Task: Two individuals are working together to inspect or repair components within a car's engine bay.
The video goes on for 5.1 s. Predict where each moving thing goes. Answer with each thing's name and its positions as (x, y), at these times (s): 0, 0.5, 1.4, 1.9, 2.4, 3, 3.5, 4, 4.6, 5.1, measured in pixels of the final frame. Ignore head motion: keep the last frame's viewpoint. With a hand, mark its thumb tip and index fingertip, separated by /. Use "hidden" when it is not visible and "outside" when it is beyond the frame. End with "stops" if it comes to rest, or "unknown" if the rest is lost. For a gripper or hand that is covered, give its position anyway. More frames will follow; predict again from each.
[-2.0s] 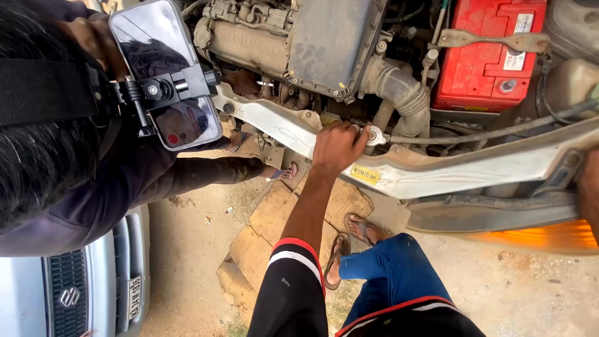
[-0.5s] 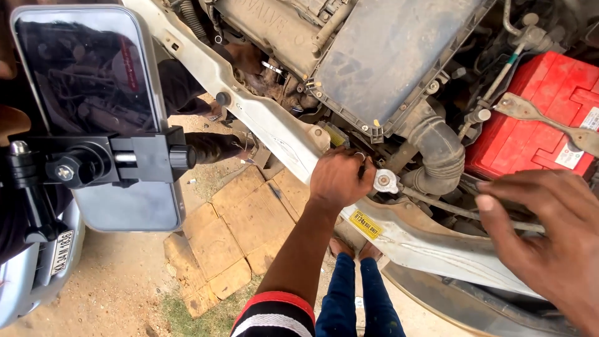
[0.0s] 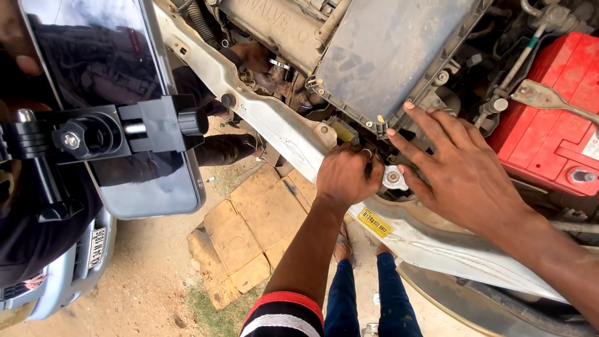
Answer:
right hand: (403, 173)/(397, 136) (394, 174)/(386, 139) (382, 164)/(380, 132) (380, 163)/(376, 129) (383, 162)/(379, 128) (387, 164)/(381, 128) (385, 163)/(379, 125) stops

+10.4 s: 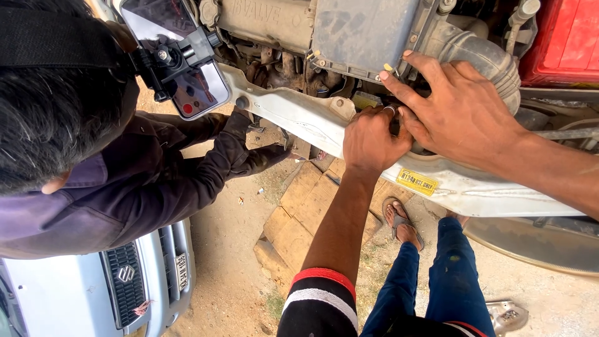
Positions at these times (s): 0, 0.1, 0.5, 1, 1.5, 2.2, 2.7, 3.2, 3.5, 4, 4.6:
left hand: (405, 119)/(394, 124) (405, 118)/(394, 125) (405, 119)/(394, 124) (405, 118)/(394, 123) (411, 121)/(402, 123) (414, 122)/(404, 127) (407, 105)/(401, 113) (404, 109)/(398, 111) (401, 108)/(395, 113) stops
right hand: (405, 119)/(387, 80) (405, 118)/(387, 79) (405, 117)/(388, 78) (404, 117)/(387, 79) (413, 122)/(395, 82) (414, 109)/(391, 78) (413, 92)/(396, 62) (404, 98)/(386, 62) (399, 101)/(381, 64) (396, 104)/(379, 64) (396, 105)/(378, 68)

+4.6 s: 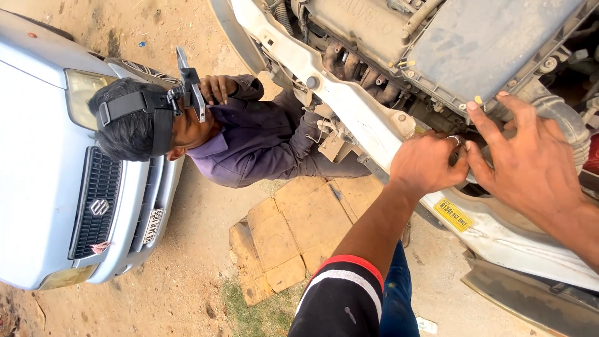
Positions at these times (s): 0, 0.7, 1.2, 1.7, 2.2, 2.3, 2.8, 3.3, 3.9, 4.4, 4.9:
left hand: (466, 155)/(454, 154) (465, 155)/(452, 155) (464, 158)/(450, 163) (464, 160)/(450, 165) (463, 160)/(446, 167) (463, 160)/(446, 167) (461, 160)/(444, 166) (460, 160)/(443, 166) (460, 157)/(443, 163) (460, 156)/(448, 157) (461, 155)/(448, 158)
right hand: (474, 149)/(473, 111) (477, 149)/(476, 111) (478, 156)/(476, 115) (479, 166)/(471, 115) (473, 167)/(467, 117) (472, 167)/(468, 118) (470, 162)/(469, 115) (469, 162)/(466, 117) (470, 157)/(465, 115) (472, 151)/(471, 113) (472, 149)/(473, 112)

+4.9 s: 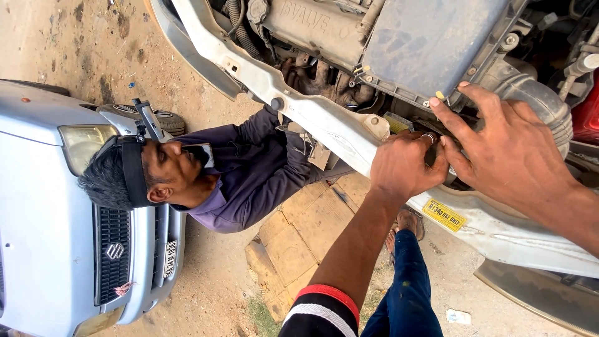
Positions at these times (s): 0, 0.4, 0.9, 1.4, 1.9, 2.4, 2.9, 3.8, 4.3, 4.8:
left hand: (441, 149)/(430, 153) (441, 150)/(431, 153) (443, 149)/(431, 152) (444, 144)/(435, 143) (442, 141)/(435, 144) (435, 138)/(431, 142) (242, 110)/(249, 105) (408, 152)/(396, 148) (407, 125)/(393, 136) (415, 124)/(401, 130)
right hand: (448, 144)/(440, 107) (447, 144)/(440, 106) (448, 143)/(440, 105) (450, 140)/(440, 100) (458, 127)/(447, 93) (478, 117)/(472, 96) (483, 114)/(473, 102) (498, 130)/(486, 117) (507, 125)/(507, 110) (505, 108)/(512, 105)

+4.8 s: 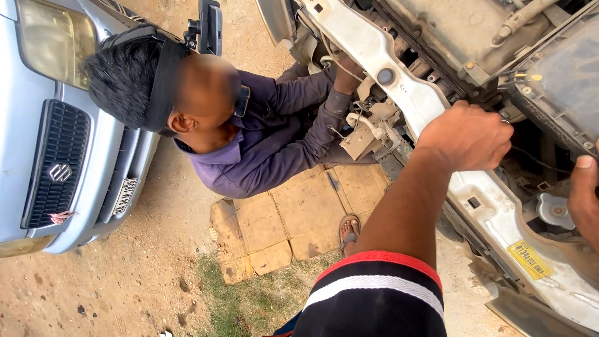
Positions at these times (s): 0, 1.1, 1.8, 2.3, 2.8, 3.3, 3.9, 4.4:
left hand: (504, 146)/(481, 146) (502, 144)/(478, 147) (504, 145)/(474, 148) (504, 141)/(469, 148) stops
right hand: (579, 161)/(581, 160) (586, 168)/outside (580, 159)/outside (574, 162)/(596, 147) (577, 157)/(595, 147) (576, 159)/(591, 149) (577, 158)/(593, 146) (575, 157)/(597, 149)

